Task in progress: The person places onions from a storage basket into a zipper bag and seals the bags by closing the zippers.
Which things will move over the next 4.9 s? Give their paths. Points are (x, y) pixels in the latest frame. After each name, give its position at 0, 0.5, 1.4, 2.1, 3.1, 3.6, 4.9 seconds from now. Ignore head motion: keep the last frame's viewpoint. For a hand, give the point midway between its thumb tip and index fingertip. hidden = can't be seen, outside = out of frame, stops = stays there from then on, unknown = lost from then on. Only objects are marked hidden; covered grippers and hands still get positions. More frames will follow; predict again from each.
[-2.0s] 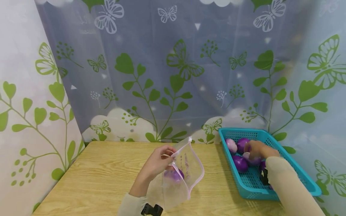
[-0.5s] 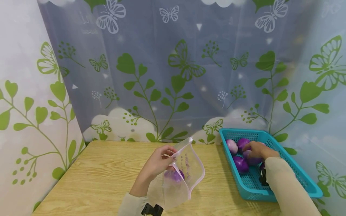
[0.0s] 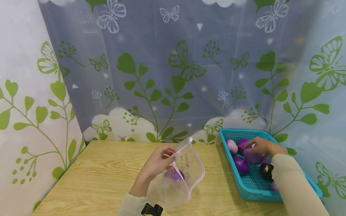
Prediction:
light purple onion: (253, 155) (251, 153) (243, 147) (232, 145) (217, 150) (208, 153) (193, 165)
right hand: (243, 148) (244, 144) (236, 138) (224, 137) (210, 144) (202, 147) (189, 159)

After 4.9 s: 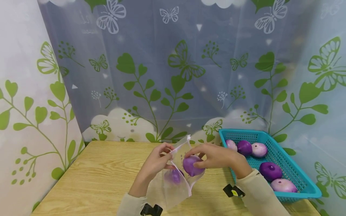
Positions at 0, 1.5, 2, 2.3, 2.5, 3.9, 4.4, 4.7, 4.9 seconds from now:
light purple onion: (193, 166) (186, 173) stops
right hand: (188, 159) (216, 141) (222, 142) (226, 144) (228, 146) (237, 153) stops

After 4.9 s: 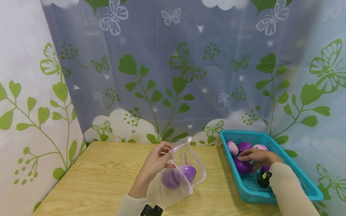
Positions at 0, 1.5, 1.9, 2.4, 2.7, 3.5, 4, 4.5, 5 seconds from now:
dark purple onion: (243, 165) (234, 150) (222, 149) (209, 152) (205, 154) (193, 158) (191, 161) (189, 161) (186, 160)
right hand: (236, 155) (225, 142) (214, 142) (202, 146) (198, 148) (186, 152) (184, 154) (183, 155) (185, 153)

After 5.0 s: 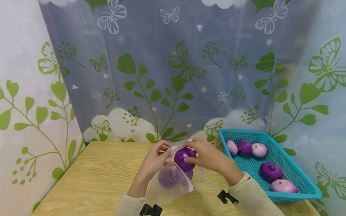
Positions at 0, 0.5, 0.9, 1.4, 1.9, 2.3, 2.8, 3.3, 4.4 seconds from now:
dark purple onion: (185, 159) (184, 158) (183, 157) (180, 159) (179, 175) stops
right hand: (184, 152) (187, 150) (188, 152) (185, 156) (186, 154) (200, 145) (209, 141) (216, 139) (233, 143)

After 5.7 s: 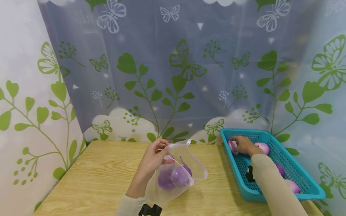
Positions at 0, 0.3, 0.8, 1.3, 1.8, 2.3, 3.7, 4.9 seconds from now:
glossy purple onion: hidden hidden hidden hidden (239, 156) (238, 157) (240, 159) (228, 146)
pale purple-white onion: (233, 146) (232, 146) (233, 148) (235, 151) hidden hidden hidden (247, 157)
right hand: (229, 143) (226, 143) (229, 143) (231, 144) (231, 148) (231, 151) (234, 153) (227, 139)

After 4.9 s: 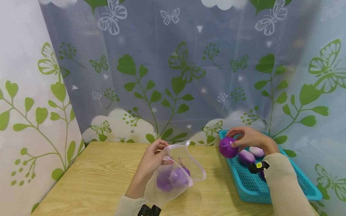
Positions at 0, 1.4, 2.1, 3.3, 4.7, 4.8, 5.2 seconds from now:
glossy purple onion: (229, 147) (205, 153) (194, 156) (182, 155) (173, 160) stops
right hand: (226, 140) (204, 147) (194, 150) (183, 152) (182, 156) stops

